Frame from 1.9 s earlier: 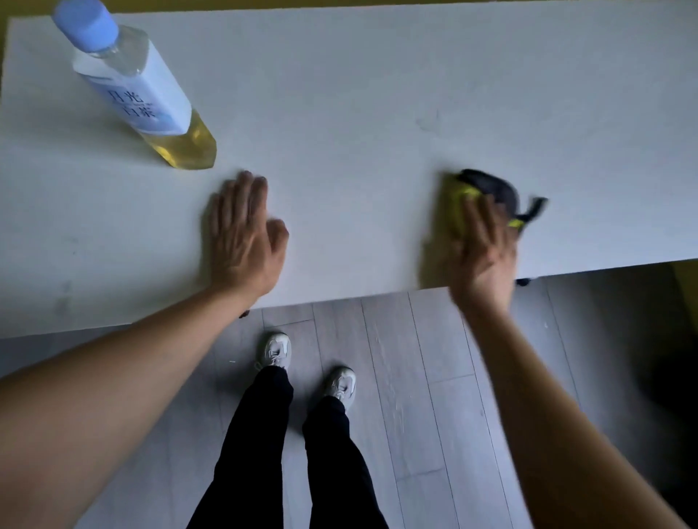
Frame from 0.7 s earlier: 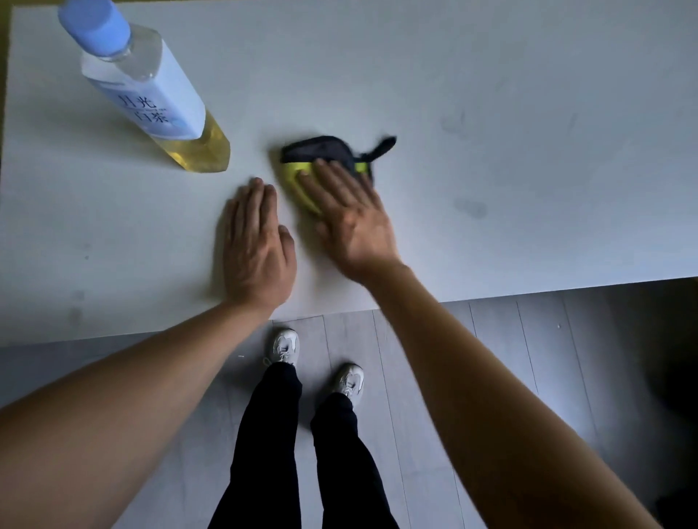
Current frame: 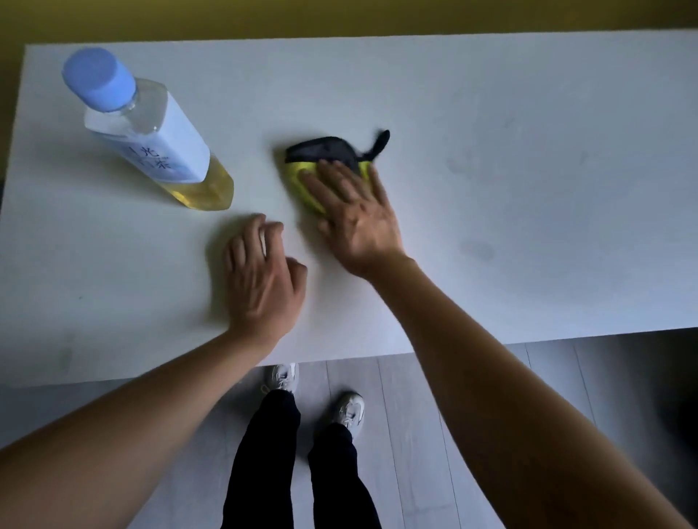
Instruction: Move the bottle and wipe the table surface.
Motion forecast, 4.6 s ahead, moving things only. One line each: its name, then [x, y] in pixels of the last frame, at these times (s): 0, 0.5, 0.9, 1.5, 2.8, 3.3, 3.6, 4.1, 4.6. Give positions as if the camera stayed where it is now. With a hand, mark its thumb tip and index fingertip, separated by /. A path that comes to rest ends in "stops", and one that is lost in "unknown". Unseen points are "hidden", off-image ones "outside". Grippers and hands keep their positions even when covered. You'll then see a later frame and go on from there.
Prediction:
yellow and dark gray cleaning cloth: [326, 170] [383, 121] [484, 79] [412, 42] [341, 94] [441, 155] [452, 223] [610, 249] [659, 259]
left hand: [285, 260]/[274, 229] [300, 184]/[291, 145] [295, 180]/[288, 140] [295, 179]/[286, 140] [295, 180]/[285, 140] [299, 174]/[291, 139] [393, 234]/[398, 200] [416, 247]/[412, 211] [443, 230]/[439, 202]
right hand: [319, 212]/[316, 172] [366, 160]/[371, 122] [454, 115]/[471, 78] [393, 82]/[402, 42] [328, 135]/[326, 100] [414, 192]/[428, 158] [433, 265]/[439, 224] [569, 285]/[588, 244] [625, 295]/[641, 252]

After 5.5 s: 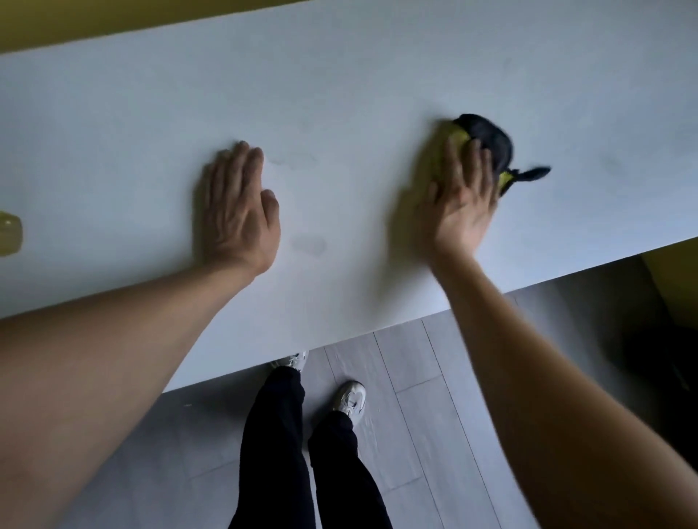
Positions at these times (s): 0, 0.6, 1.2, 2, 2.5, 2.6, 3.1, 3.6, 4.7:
yellow and dark gray cleaning cloth: [477, 148] [446, 98] [430, 54] [409, 7] outside outside outside [265, 36] [395, 159]
left hand: [262, 191]/[251, 150] [257, 184]/[239, 147] [247, 180]/[226, 143] [239, 102]/[221, 68] [235, 100]/[215, 69] [236, 100]/[215, 69] [235, 99]/[216, 68] [234, 103]/[215, 67] [356, 173]/[342, 140]
right hand: [430, 187]/[451, 145] [417, 136]/[436, 96] [404, 92]/[418, 55] [370, 51]/[386, 13] outside outside [333, 11]/outside [253, 84]/[249, 46] [384, 207]/[384, 160]

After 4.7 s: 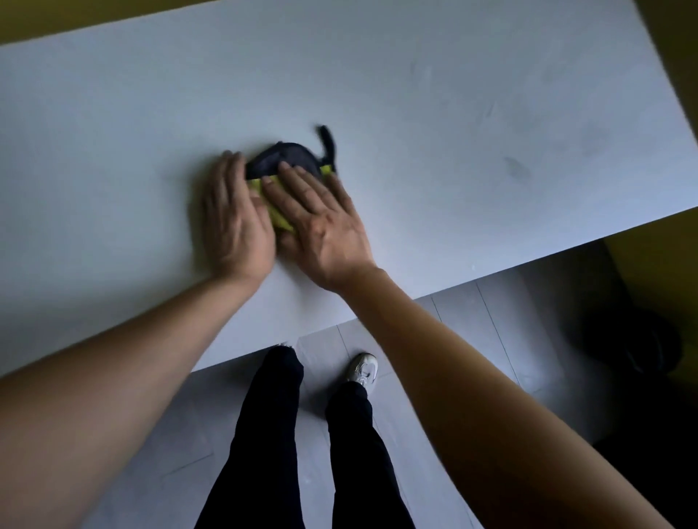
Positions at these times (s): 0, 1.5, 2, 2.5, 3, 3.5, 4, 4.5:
yellow and dark gray cleaning cloth: [287, 178] [478, 201] [366, 222] [392, 164] [496, 90] [450, 64] [325, 64] [325, 21]
left hand: [248, 193]/[235, 159] [318, 222]/[323, 182] [310, 222]/[304, 181] [310, 222]/[304, 182] [314, 224]/[306, 183] [287, 126]/[275, 93] [276, 111]/[262, 72] [276, 111]/[259, 72]
right hand: [278, 227]/[276, 179] [462, 246]/[463, 202] [349, 272]/[343, 229] [372, 210]/[378, 161] [455, 128]/[477, 85] [425, 106]/[435, 65] [313, 111]/[308, 71] [307, 70]/[311, 27]

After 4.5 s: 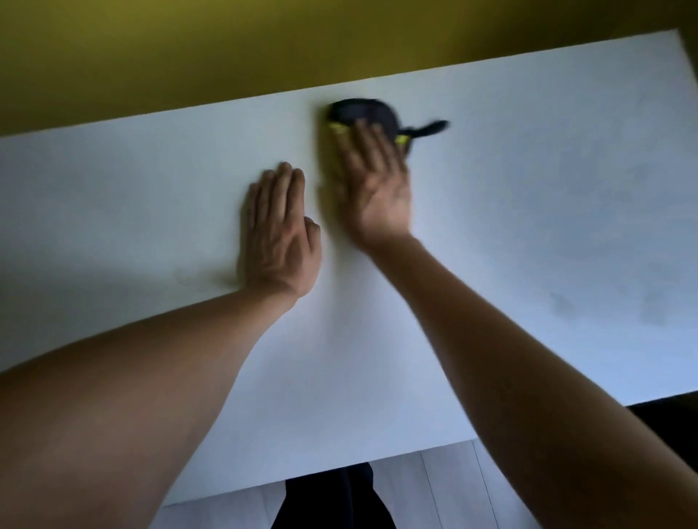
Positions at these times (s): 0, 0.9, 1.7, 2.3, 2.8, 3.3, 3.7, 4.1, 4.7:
yellow and dark gray cleaning cloth: [364, 131] [368, 67] [508, 55] [416, 192] [469, 248] outside [570, 319] outside outside
left hand: [303, 219]/[290, 174] [302, 218]/[290, 171] [303, 218]/[291, 170] [302, 217]/[290, 170] [402, 264]/[413, 224] [487, 300]/[489, 253] stops
right hand: [341, 176]/[350, 133] [355, 109]/[354, 70] [476, 93]/[489, 51] [402, 236]/[402, 195] [441, 288]/[451, 246] outside [546, 376]/[538, 323] outside [676, 297]/[694, 250]

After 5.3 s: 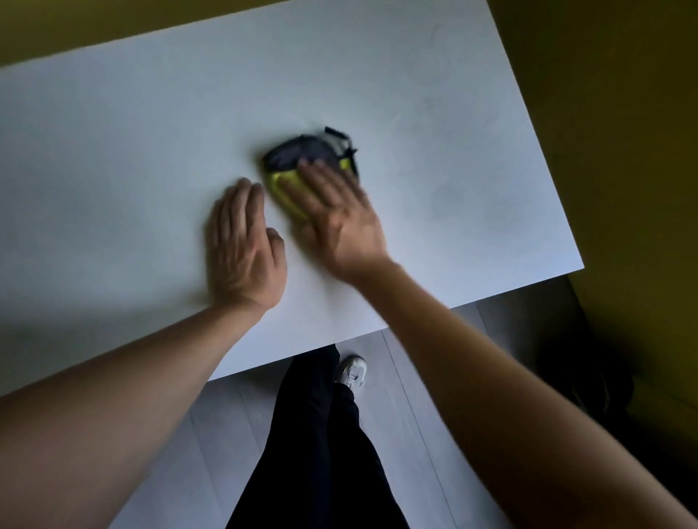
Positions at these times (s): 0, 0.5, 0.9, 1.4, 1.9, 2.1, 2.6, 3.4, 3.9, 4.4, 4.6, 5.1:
yellow and dark gray cleaning cloth: [306, 171] [431, 103] [438, 71] [303, 46] [350, 0] [282, 9] outside [353, 11] [502, 60] outside outside outside
left hand: [265, 230]/[248, 188] [265, 228]/[252, 188] [271, 179]/[263, 143] [275, 125]/[263, 88] [276, 122]/[262, 84] [274, 123]/[261, 85] [275, 122]/[261, 85] [272, 122]/[258, 81] [275, 122]/[263, 85] [411, 131]/[409, 85] stops
right hand: [299, 215]/[291, 177] [404, 148]/[417, 104] [410, 115]/[420, 71] [294, 94]/[284, 59] [334, 49]/[334, 18] [288, 59]/[274, 29] [299, 31]/outside [346, 64]/[341, 25] [464, 104]/[486, 66] outside outside [472, 10]/outside

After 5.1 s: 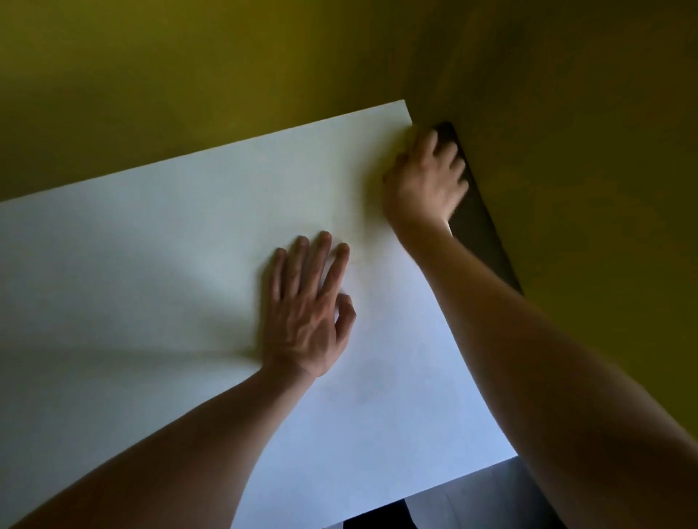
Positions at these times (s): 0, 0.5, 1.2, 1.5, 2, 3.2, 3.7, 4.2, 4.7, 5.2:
yellow and dark gray cleaning cloth: [418, 142] [440, 216] [463, 281] [464, 283] [498, 380] [391, 495] [518, 438] [374, 496] outside [382, 494]
left hand: [335, 292]/[335, 243] [336, 293]/[336, 244] [337, 291]/[336, 244] [335, 292]/[337, 245] [335, 296]/[336, 248] [228, 477]/[258, 426] [230, 473]/[261, 424] [231, 471]/[262, 426] stops
right hand: [406, 157]/[431, 137] [431, 244]/[459, 216] [454, 309]/[480, 284] [457, 303]/[481, 284] [491, 393]/[511, 380] [373, 487]/[425, 510] [500, 439]/[533, 449] [354, 490]/[404, 511] outside [361, 492]/[402, 505]

